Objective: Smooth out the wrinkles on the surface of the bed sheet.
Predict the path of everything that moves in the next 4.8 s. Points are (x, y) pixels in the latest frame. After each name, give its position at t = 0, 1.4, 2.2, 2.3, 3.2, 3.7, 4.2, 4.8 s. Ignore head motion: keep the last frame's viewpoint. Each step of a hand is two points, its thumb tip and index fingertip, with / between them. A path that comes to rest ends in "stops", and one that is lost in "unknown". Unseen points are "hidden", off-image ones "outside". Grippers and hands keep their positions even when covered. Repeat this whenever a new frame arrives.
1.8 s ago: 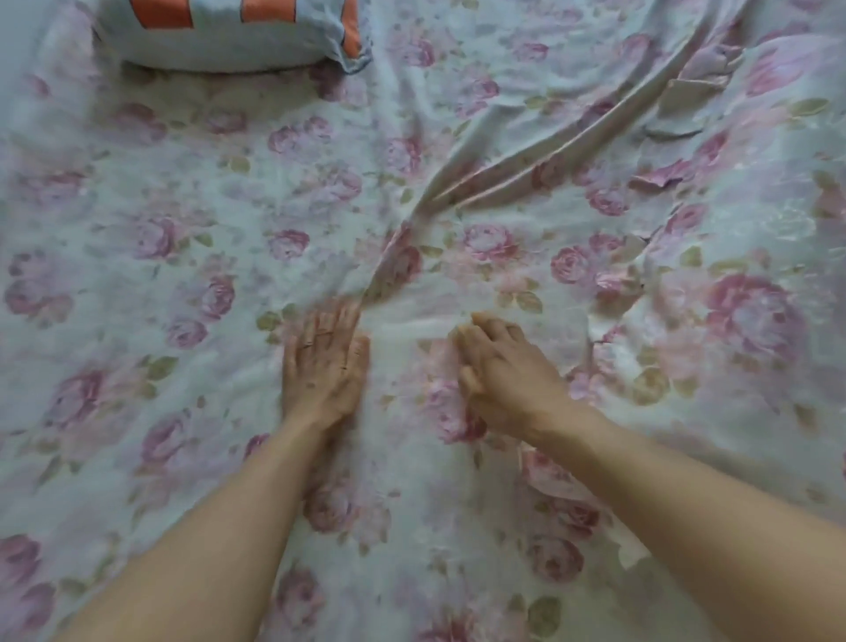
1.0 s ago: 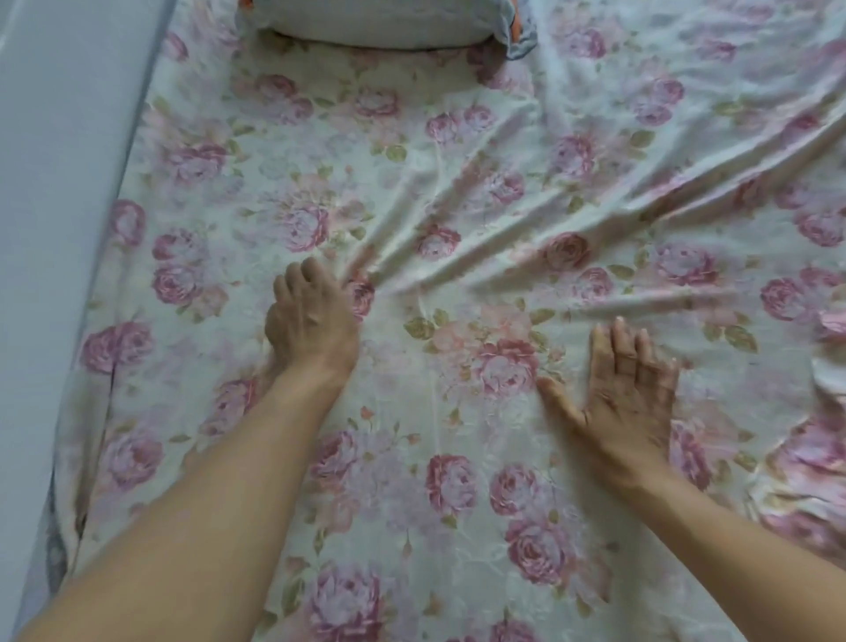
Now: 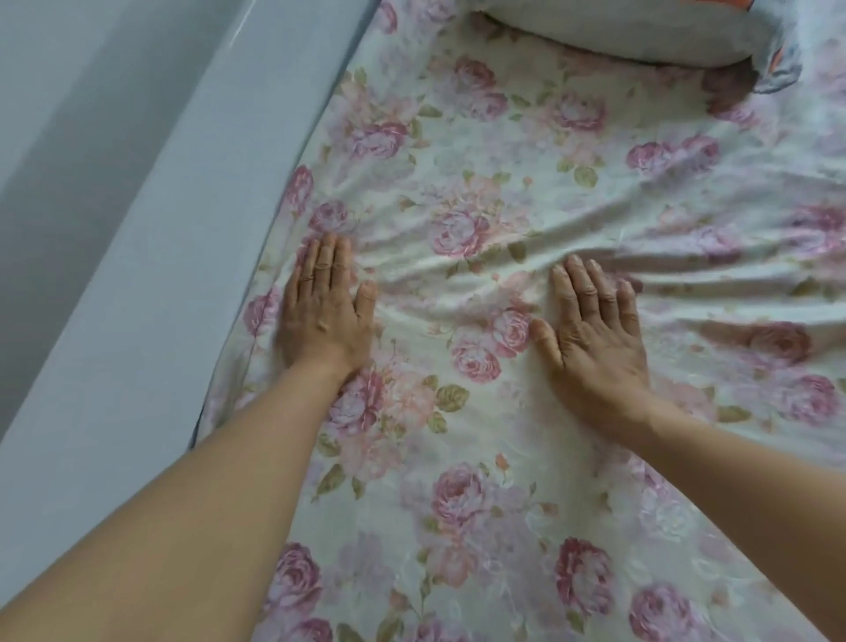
pink floral bed sheet: (542, 318) (446, 255) (446, 224) (450, 229) (453, 242) (464, 305) (438, 328) (386, 441)
left hand: (362, 277)/(335, 231) (354, 269)/(316, 227) (354, 273)/(315, 227) (354, 274)/(316, 226) (361, 266)/(308, 229) (348, 247)/(298, 213) (317, 356)/(257, 324) (215, 534)/(213, 491)
right hand: (539, 318)/(562, 264) (333, 126)/(322, 117) (360, 103)/(362, 32) (360, 113)/(339, 81) (321, 150)/(343, 160) (314, 197)/(323, 160) (305, 216)/(318, 193) (250, 353)/(279, 360)

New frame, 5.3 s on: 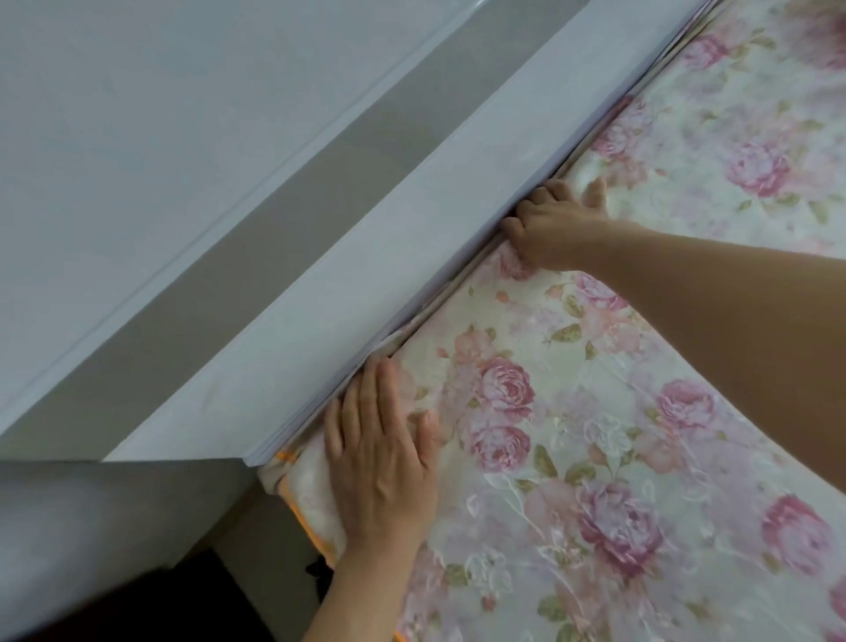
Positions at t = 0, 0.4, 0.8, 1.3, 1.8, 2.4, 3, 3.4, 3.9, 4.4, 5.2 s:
pink floral bed sheet: (621, 384) (617, 348) (693, 349) (808, 389) outside outside outside outside outside (809, 186) (829, 176)
left hand: (425, 409)/(386, 363) (383, 413)/(355, 421) (532, 522)/(530, 462) (668, 327)/(622, 263) outside outside outside outside outside outside (797, 0)/outside
right hand: (520, 227)/(518, 232) (394, 337)/(407, 351) (413, 330)/(397, 330) outside outside outside outside outside outside outside outside

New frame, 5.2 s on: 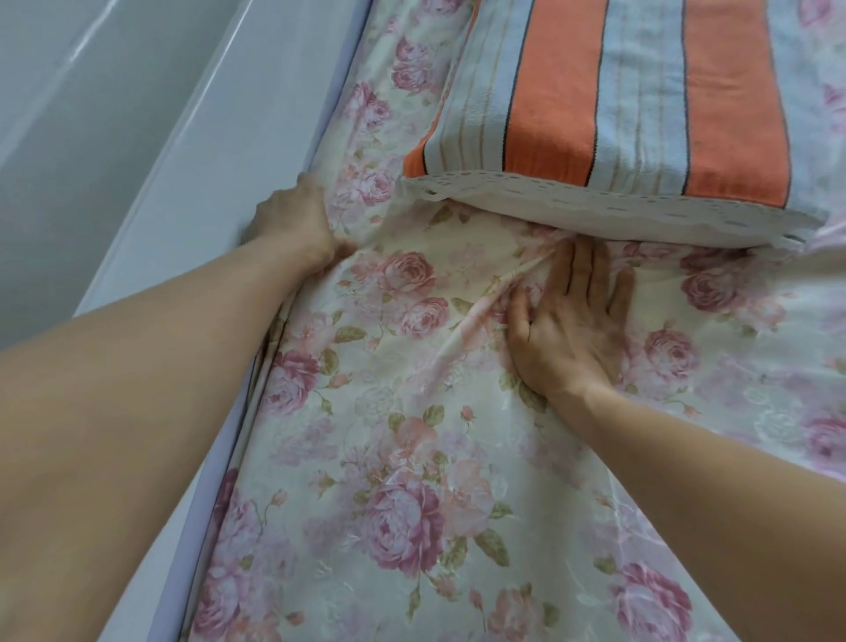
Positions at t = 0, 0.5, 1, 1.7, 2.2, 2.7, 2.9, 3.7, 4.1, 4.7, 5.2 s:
pink floral bed sheet: (502, 410) (490, 411) (510, 418) (511, 432) (508, 457) (585, 446) (585, 486) (768, 551) outside outside outside
left hand: (364, 246)/(318, 203) (319, 221)/(318, 214) (308, 201)/(310, 194) (370, 242)/(347, 197) (400, 390)/(371, 330) (401, 389)/(370, 330) (402, 390)/(368, 331) outside/(834, 542) outside/(814, 523) unknown
right hand: (524, 288)/(578, 240) (526, 286)/(576, 234) (530, 292)/(540, 258) (519, 290)/(527, 241) (520, 289)/(524, 247) outside/(461, 604) (755, 587)/(733, 477) outside outside unknown

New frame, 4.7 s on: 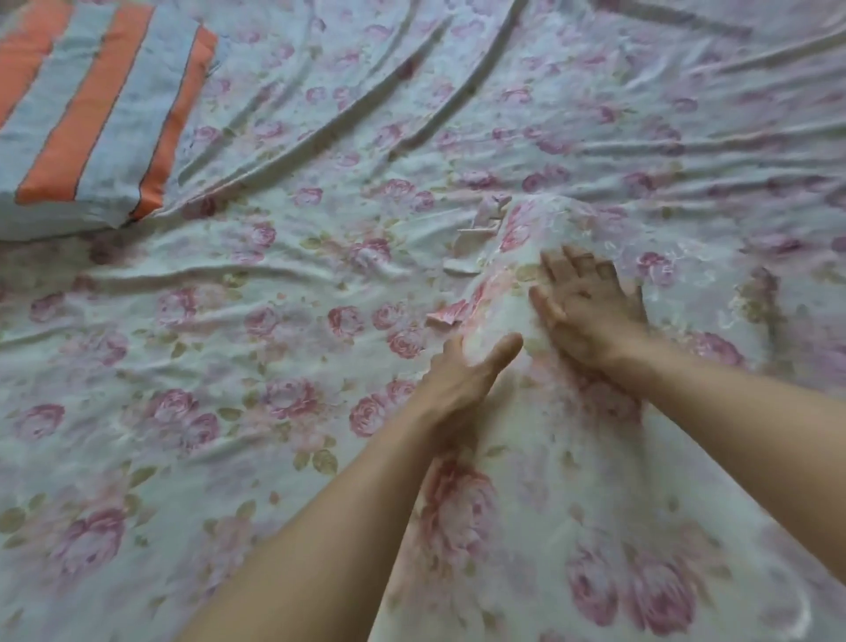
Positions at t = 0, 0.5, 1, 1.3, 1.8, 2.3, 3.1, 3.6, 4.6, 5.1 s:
pink floral bed sheet: (383, 252) (383, 252) (383, 252) (383, 252) (383, 252) (383, 252) (442, 443) (493, 450) (542, 367) (545, 351)
folded floral quilt: (595, 430) (619, 480) (480, 516) (231, 552) outside outside outside outside hidden hidden
left hand: (530, 335)/(477, 333) (552, 359)/(500, 372) (393, 408)/(367, 412) (134, 457)/(138, 461) outside outside (410, 572)/(396, 495) (484, 553)/(447, 462) (584, 348)/(566, 313) (574, 311)/(539, 275)
right hand: (536, 285)/(546, 248) (743, 393)/(771, 457) (615, 378)/(642, 410) (365, 381)/(423, 400) (44, 417)/(150, 412) outside/(59, 373) (439, 469)/(436, 414) outside/(479, 597) (603, 337)/(583, 299) (689, 359)/(650, 330)

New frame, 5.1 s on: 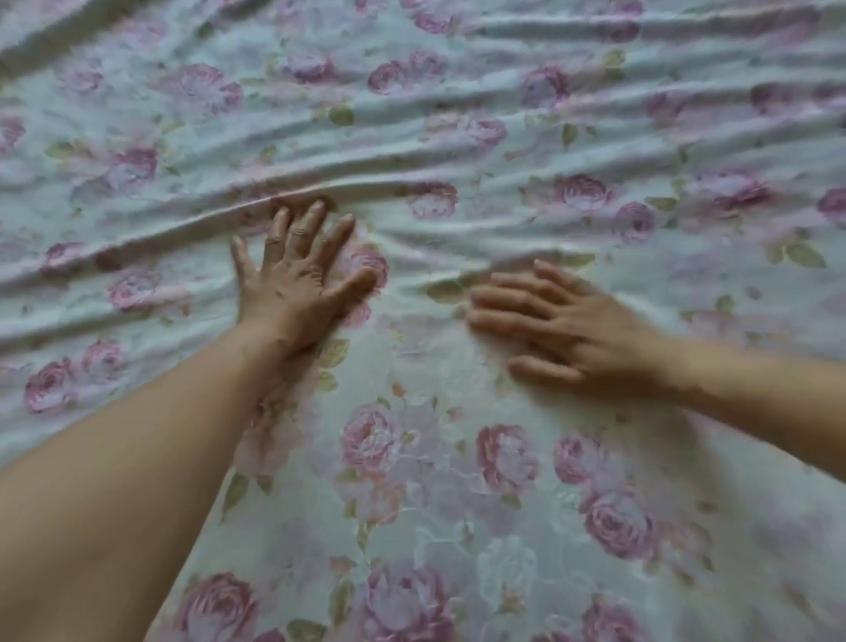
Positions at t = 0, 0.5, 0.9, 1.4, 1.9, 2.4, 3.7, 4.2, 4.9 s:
pink floral bed sheet: (423, 318) (515, 290) (690, 228) (791, 175) outside outside outside outside outside
left hand: (373, 273)/(348, 216) (627, 288)/(601, 238) (628, 223)/(617, 172) (666, 179)/(635, 149) outside outside outside outside outside
right hand: (509, 360)/(471, 311) (569, 195)/(550, 159) (783, 457)/(710, 412) (785, 162)/(748, 128) (845, 89)/(792, 88) outside outside outside outside

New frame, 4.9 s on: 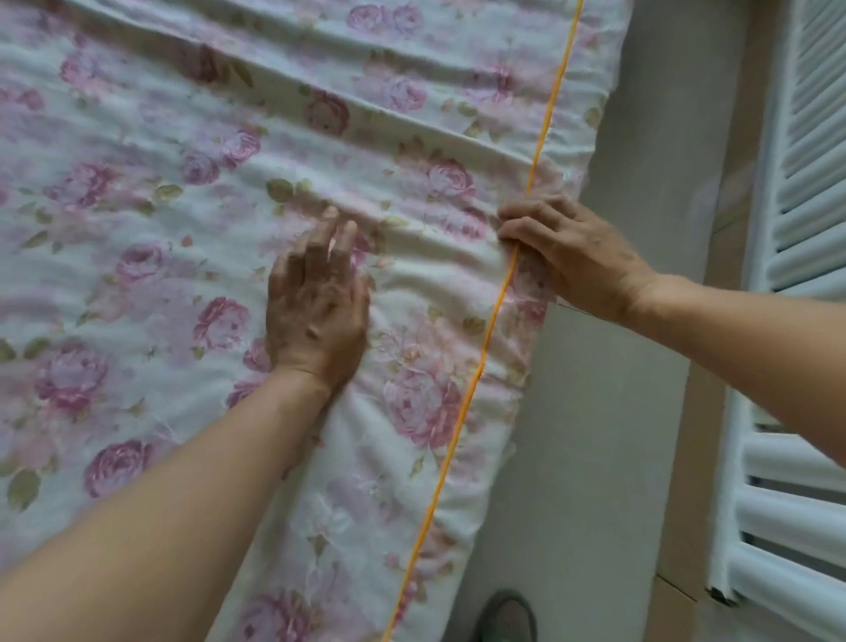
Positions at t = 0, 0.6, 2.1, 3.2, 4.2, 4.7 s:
pink floral bed sheet: (251, 278) (211, 237) (276, 204) (258, 219) (151, 222) (54, 187)
left hand: (360, 276)/(348, 224) (502, 300)/(485, 300) (517, 243)/(521, 241) (535, 218)/(528, 222) (74, 251)/(10, 251) (53, 285)/(10, 276)
right hand: (523, 242)/(506, 229) (526, 261)/(520, 268) (578, 235)/(566, 243) (567, 169)/(544, 188) (258, 141)/(252, 106) outside

